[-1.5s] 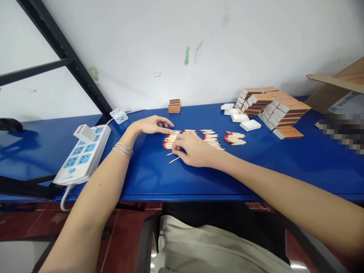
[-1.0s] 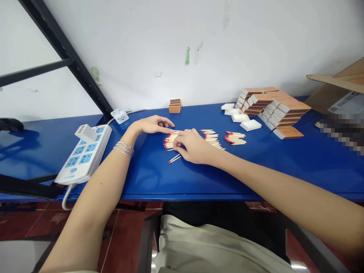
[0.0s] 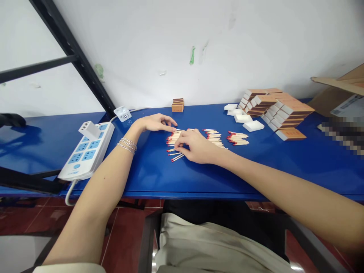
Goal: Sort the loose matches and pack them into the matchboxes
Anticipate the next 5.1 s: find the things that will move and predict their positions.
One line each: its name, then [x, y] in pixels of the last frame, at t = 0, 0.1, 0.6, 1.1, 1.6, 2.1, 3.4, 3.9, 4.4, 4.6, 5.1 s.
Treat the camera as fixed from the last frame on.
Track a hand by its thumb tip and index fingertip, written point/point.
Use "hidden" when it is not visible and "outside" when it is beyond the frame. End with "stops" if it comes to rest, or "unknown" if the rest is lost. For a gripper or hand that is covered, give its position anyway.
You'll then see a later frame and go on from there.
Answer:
bunch of red-tipped matches: [173, 142] [173, 142] [173, 141] [173, 141] [173, 141] [173, 141] [175, 151] stops
right hand: [178, 148]/[177, 152] [179, 149]/[178, 154] [178, 147]/[176, 152] [179, 145]/[179, 150] [180, 142]/[178, 146] stops

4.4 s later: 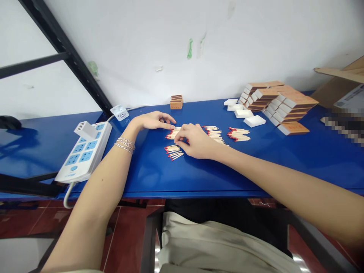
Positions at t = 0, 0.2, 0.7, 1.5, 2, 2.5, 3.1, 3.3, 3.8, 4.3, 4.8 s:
left hand: [174, 129]/[176, 125] [174, 129]/[176, 124] [174, 129]/[176, 124] [174, 129]/[176, 124] [175, 129]/[176, 124] [174, 129]/[176, 124] [173, 128]/[176, 124] [174, 127]/[176, 125] [174, 128]/[176, 124] [174, 126]/[176, 124] [174, 120]/[175, 125]
right hand: [178, 140]/[176, 144] [179, 137]/[177, 141] [179, 139]/[177, 143] [177, 137]/[176, 142] [178, 135]/[177, 139] [180, 136]/[177, 139] [176, 136]/[173, 138] [174, 136]/[172, 140] [177, 133]/[174, 137] [179, 133]/[175, 136] [177, 136]/[175, 140]

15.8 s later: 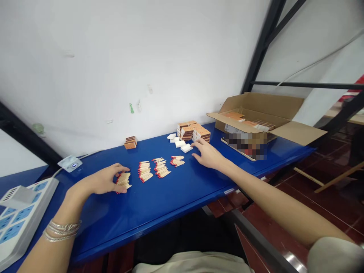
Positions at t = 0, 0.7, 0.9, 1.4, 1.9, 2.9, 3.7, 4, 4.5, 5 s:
bunch of red-tipped matches: [123, 182] [123, 183] [122, 181] [122, 181] [124, 180] [126, 175] [125, 175] [125, 176] [124, 180] [125, 195]
white matchbox tray: [187, 148] [167, 178] [129, 199] [124, 204] stops
left hand: [126, 190]/[130, 172] [124, 189]/[128, 175] [122, 185]/[127, 175] [120, 193]/[117, 177] [122, 190]/[121, 176] [123, 180]/[122, 180] [123, 181]/[119, 184] [120, 184]/[117, 186] [118, 187]/[116, 190] [116, 205]/[113, 209]
right hand: [194, 153]/[191, 147] [170, 180]/[166, 183] [133, 203]/[125, 200] [124, 188]/[128, 175] [125, 184]/[127, 178] [129, 177]/[130, 177] [130, 178]/[131, 177] [129, 178]/[132, 177] [127, 181]/[131, 182] [128, 203]/[135, 200]

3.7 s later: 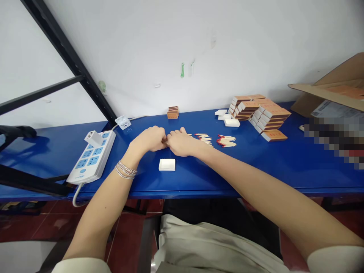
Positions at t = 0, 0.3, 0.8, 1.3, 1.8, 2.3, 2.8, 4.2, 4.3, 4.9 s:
bunch of red-tipped matches: [166, 140] [166, 141] [166, 144] [167, 157] [169, 160] [168, 154] [170, 152] [171, 149] stops
white matchbox tray: [167, 165] [167, 165] [167, 165] [167, 165] [169, 166] [168, 159] [170, 156] [173, 152] stops
left hand: [165, 145]/[161, 146] [162, 147]/[160, 148] [162, 148]/[160, 150] [162, 163]/[159, 165] [166, 167]/[161, 164] [164, 159]/[166, 156] [168, 157]/[166, 151] [167, 156]/[165, 148] [168, 155]/[167, 148] [167, 155]/[165, 154]
right hand: [172, 143]/[171, 143] [171, 143]/[172, 144] [169, 145]/[172, 147] [171, 164]/[177, 164] [173, 168]/[176, 166] [174, 161]/[172, 157] [174, 152]/[170, 150] [178, 147]/[172, 146] [176, 149]/[172, 147] [173, 154]/[170, 150]

